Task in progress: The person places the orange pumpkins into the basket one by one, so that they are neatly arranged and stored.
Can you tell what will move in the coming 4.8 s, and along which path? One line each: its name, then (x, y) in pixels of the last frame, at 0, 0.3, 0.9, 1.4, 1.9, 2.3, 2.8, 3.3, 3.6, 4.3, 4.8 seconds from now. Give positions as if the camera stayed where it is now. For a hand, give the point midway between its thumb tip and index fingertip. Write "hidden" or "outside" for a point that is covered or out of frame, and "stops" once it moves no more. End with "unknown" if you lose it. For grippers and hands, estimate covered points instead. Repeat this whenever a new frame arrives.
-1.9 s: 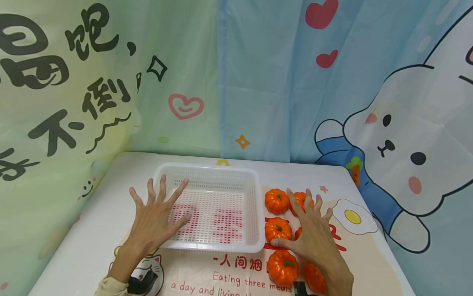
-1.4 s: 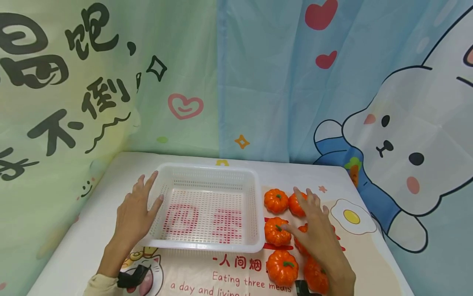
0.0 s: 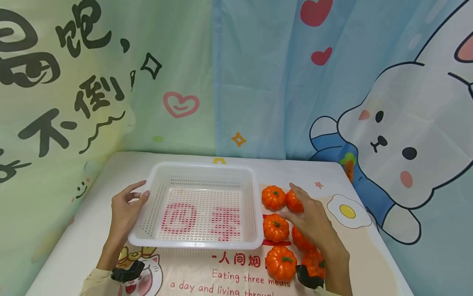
right hand: (289, 198) (287, 197) (286, 194) (283, 195) (281, 194) stops

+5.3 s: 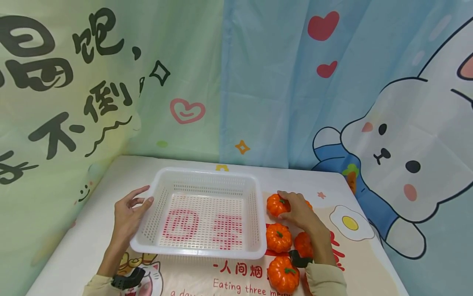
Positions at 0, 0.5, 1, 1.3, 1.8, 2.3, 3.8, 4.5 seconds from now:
small orange pumpkin: (279, 206) (282, 205) (282, 203) (282, 203) (280, 203) (276, 203) (252, 208) (239, 212)
right hand: (281, 202) (286, 202) (286, 201) (287, 200) (285, 202) (280, 201) (257, 205) (245, 210)

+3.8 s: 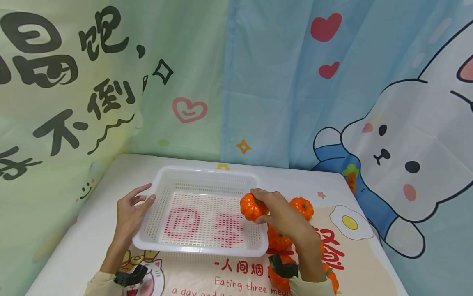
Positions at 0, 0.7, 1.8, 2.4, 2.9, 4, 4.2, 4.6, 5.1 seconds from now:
small orange pumpkin: (253, 206) (241, 211) (223, 216) (212, 220) (202, 223) (183, 229) (180, 230) (173, 231) (170, 231)
right hand: (259, 204) (247, 208) (229, 214) (218, 218) (208, 220) (192, 225) (188, 226) (182, 227) (178, 227)

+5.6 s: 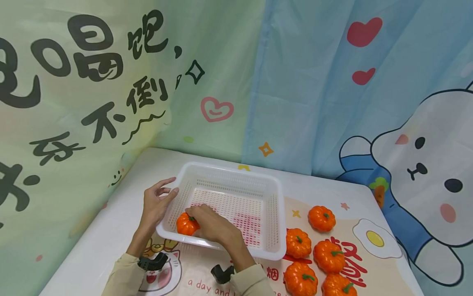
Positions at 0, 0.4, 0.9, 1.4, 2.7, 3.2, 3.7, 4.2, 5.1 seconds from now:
right hand: (195, 222) (195, 223) (195, 222) (195, 222) (203, 218) (220, 209) (247, 201) (265, 199) (282, 201)

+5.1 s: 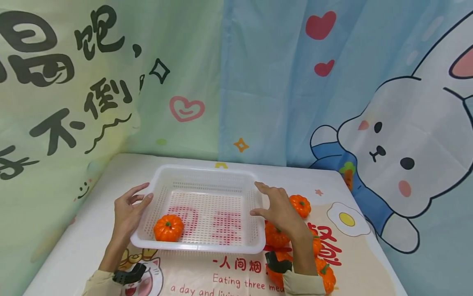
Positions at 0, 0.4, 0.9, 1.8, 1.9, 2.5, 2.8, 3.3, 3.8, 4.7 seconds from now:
right hand: (259, 195) (272, 194) (282, 195) (294, 198) (295, 198) (299, 199) stops

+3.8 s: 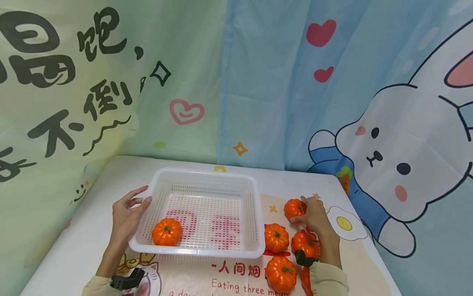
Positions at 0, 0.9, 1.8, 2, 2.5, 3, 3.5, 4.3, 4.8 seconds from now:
small orange pumpkin: (296, 210) (295, 210) (296, 207) (296, 206) (295, 204) (292, 203) (289, 201) (280, 199) (276, 199)
right hand: (300, 205) (300, 206) (300, 204) (299, 203) (298, 201) (294, 199) (292, 197) (284, 195) (279, 194)

